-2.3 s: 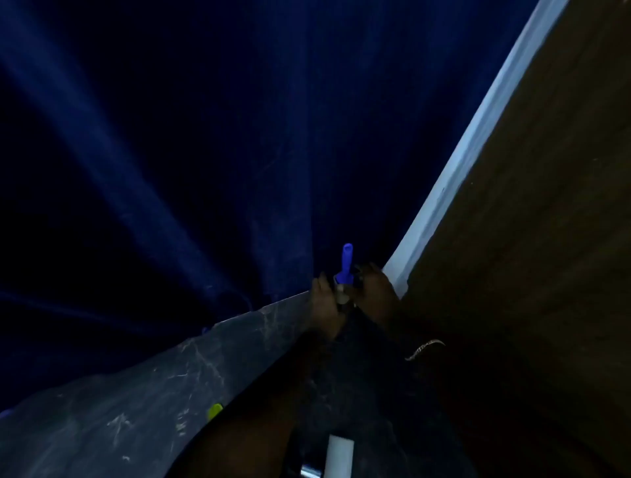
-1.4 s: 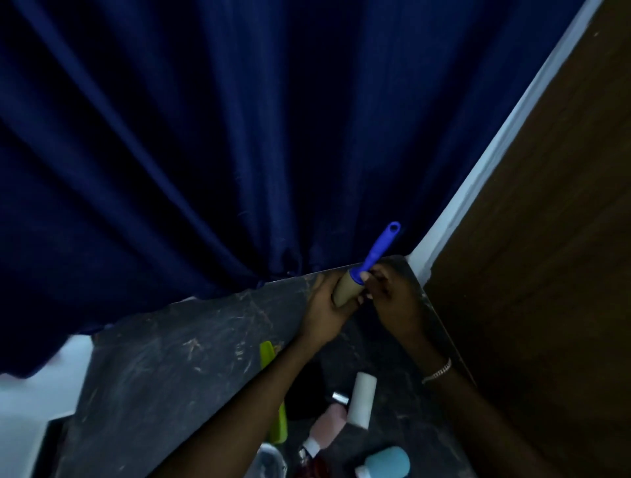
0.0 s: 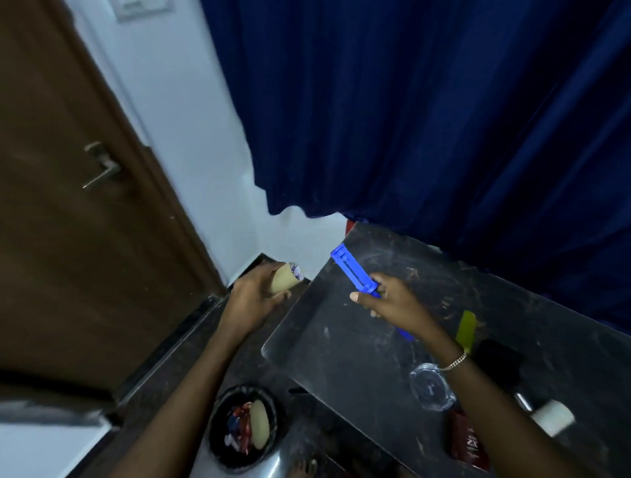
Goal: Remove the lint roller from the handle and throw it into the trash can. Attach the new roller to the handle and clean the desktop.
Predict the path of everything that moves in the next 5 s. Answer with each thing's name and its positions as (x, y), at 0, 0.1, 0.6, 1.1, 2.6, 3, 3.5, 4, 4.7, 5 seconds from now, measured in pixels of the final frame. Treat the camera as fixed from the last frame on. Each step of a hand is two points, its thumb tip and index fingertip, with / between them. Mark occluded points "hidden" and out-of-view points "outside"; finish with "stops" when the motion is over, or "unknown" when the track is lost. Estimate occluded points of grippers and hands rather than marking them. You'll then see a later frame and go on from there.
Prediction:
blue lint roller handle: (370, 289) (341, 296) (235, 353) (240, 390) (256, 358) (345, 318) (501, 369) outside outside outside
used brown cardboard roll: (285, 278) (259, 288) (159, 364) (188, 408) (223, 448) (223, 448) hidden hidden hidden hidden
new white lint roll: (551, 419) (551, 419) (551, 419) (551, 419) (551, 419) (551, 419) (551, 419) (551, 419) (550, 412) (565, 421)
left hand: (288, 297)/(286, 267) (260, 308)/(257, 281) (172, 377)/(158, 357) (196, 416)/(183, 406) (231, 371)/(212, 332) (315, 321)/(306, 277) (455, 356)/(458, 303) (583, 436)/(574, 381) (563, 427)/(556, 412) (573, 437)/(569, 410)
right hand: (352, 297)/(360, 294) (325, 304)/(328, 297) (219, 360)/(223, 358) (227, 395)/(231, 395) (242, 368)/(248, 362) (330, 321)/(338, 316) (484, 365)/(494, 362) (622, 443)/outside outside outside

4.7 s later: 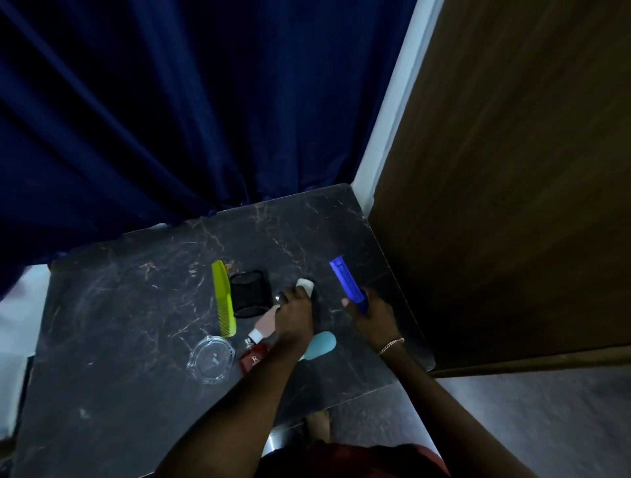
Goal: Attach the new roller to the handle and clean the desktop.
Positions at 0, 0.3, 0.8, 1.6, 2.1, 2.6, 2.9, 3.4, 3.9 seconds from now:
blue lint roller handle: (355, 294) (362, 289) (339, 291) (228, 328) (218, 348) (277, 281) (322, 233) (348, 212) (293, 256)
new white lint roll: (304, 290) (313, 288) (279, 280) (212, 308) (200, 318) (253, 251) (309, 215) (340, 198) (274, 251)
left hand: (301, 302)/(297, 292) (310, 302)/(301, 284) (262, 304)/(264, 271) (167, 340)/(190, 301) (150, 355)/(180, 319) (215, 271)/(234, 226) (243, 258)/(222, 224) (252, 250)/(227, 221) (266, 255)/(242, 226)
right hand: (344, 301)/(350, 294) (350, 296)/(354, 291) (331, 304)/(332, 287) (211, 356)/(205, 300) (222, 350)/(235, 364) (276, 280)/(276, 293) (325, 237)/(322, 247) (348, 217)/(351, 216) (299, 263)/(299, 264)

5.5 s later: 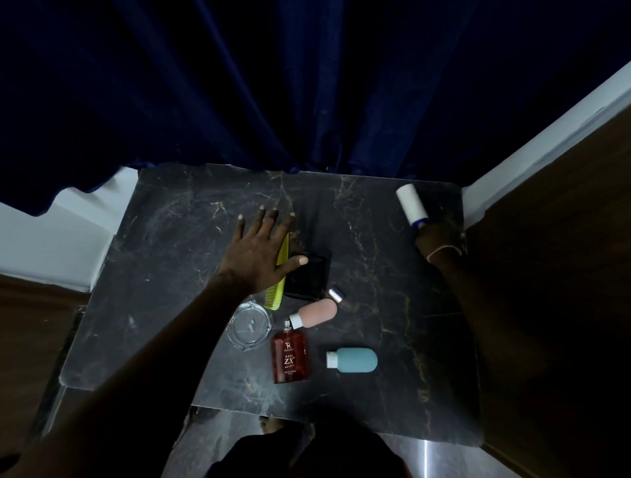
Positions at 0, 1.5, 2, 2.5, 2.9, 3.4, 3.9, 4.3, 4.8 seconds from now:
blue lint roller handle: (421, 225) (355, 253) (377, 241) (399, 229) (338, 258) (382, 218) (420, 177) (423, 178) (426, 174)
new white lint roll: (411, 203) (339, 234) (364, 221) (389, 208) (323, 240) (363, 208) (408, 198) stops
left hand: (303, 255)/(287, 211) (319, 267)/(304, 221) (320, 265)/(305, 216) (317, 268)/(302, 219) (322, 265)/(312, 217) (354, 222)/(361, 189) (410, 203)/(405, 185) (416, 199)/(411, 184) (413, 207)/(401, 178)
right hand: (424, 233)/(429, 231) (359, 260)/(361, 263) unknown

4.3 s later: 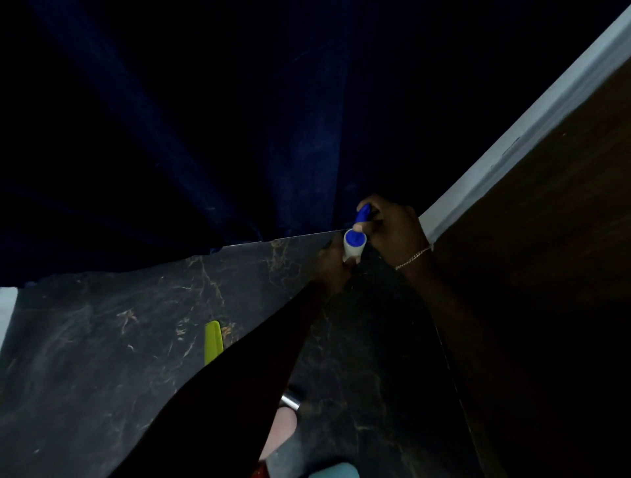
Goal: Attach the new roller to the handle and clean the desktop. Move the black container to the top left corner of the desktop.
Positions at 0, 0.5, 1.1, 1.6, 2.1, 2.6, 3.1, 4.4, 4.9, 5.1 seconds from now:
black mesh container: (246, 405) (246, 405) (246, 405) (246, 405) (240, 395) (174, 400) (40, 419) (12, 324) stops
left hand: (357, 257)/(348, 239) (355, 270)/(335, 235) (308, 312)/(287, 254) (217, 391)/(182, 352) (236, 388)/(220, 383) (176, 418)/(165, 391) (49, 453)/(7, 420) (18, 348)/outside outside outside
right hand: (362, 227)/(362, 208) (362, 228)/(364, 211) (373, 247)/(395, 188) (265, 377)/(283, 331) (240, 400)/(256, 387) (187, 427)/(206, 382) (57, 454)/(67, 402) (9, 350)/(24, 317) (10, 376)/(29, 312) (19, 419)/(29, 349)

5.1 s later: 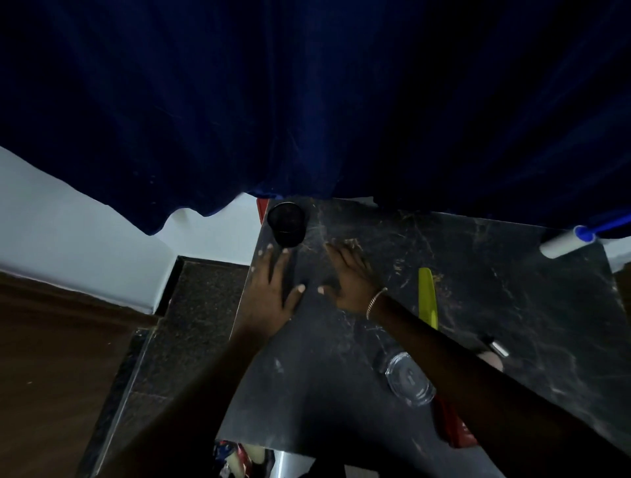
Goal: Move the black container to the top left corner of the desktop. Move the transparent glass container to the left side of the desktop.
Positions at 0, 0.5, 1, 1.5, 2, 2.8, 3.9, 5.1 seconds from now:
transparent glass dish: (408, 378) (408, 378) (407, 375) (397, 379) (361, 348) (283, 283) (278, 279) (279, 280)
left hand: (302, 283)/(281, 247) (373, 361)/(362, 316) (403, 385)/(387, 369) (384, 392)/(374, 384) (345, 363)/(340, 357) (270, 298)/(264, 290) (269, 290)/(260, 281) (431, 379)/(417, 336)
right hand: (319, 288)/(329, 241) (395, 363)/(408, 323) (442, 386)/(429, 369) (427, 386)/(418, 362) (387, 353)/(380, 335) (295, 285)/(291, 274) (286, 285)/(290, 275) (453, 379)/(472, 348)

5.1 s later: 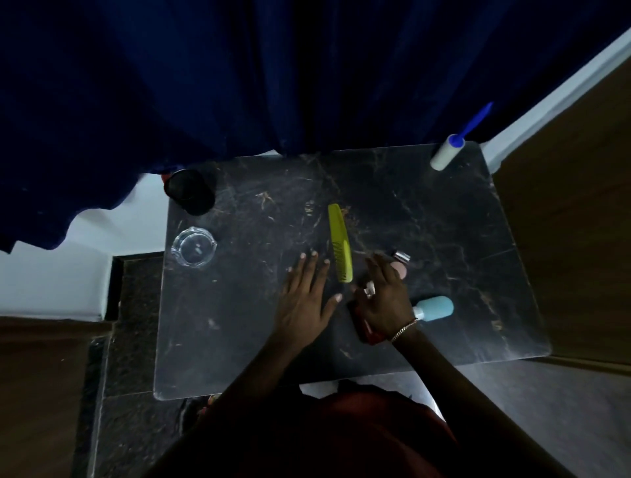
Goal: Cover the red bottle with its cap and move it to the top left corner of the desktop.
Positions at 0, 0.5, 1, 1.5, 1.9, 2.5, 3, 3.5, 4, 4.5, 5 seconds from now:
red perfume bottle: (368, 326) (376, 319) (366, 318) (364, 303) (361, 301) (340, 300) (304, 288) (279, 286) (278, 267) (258, 196) (244, 187)
silver bottle cap: (401, 256) (401, 256) (401, 256) (404, 248) (404, 238) (346, 250) (313, 245) (284, 249) (280, 238) (259, 180) (243, 174)
left hand: (338, 293)/(323, 261) (373, 312)/(360, 307) (373, 315)/(363, 305) (374, 298)/(358, 285) (375, 296)/(357, 281) (347, 288)/(340, 276) (311, 275)/(307, 266) (281, 275)/(277, 264) (274, 266)/(271, 252) (258, 220)/(243, 195) (249, 214)/(233, 185)
right hand: (355, 287)/(369, 259) (382, 312)/(388, 305) (378, 318)/(377, 311) (406, 253)/(409, 249) (407, 242)/(407, 240) (345, 258)/(340, 257) (308, 254)/(305, 255) (277, 262)/(279, 254) (282, 273)/(281, 255) (262, 206)/(261, 190) (251, 196)/(244, 180)

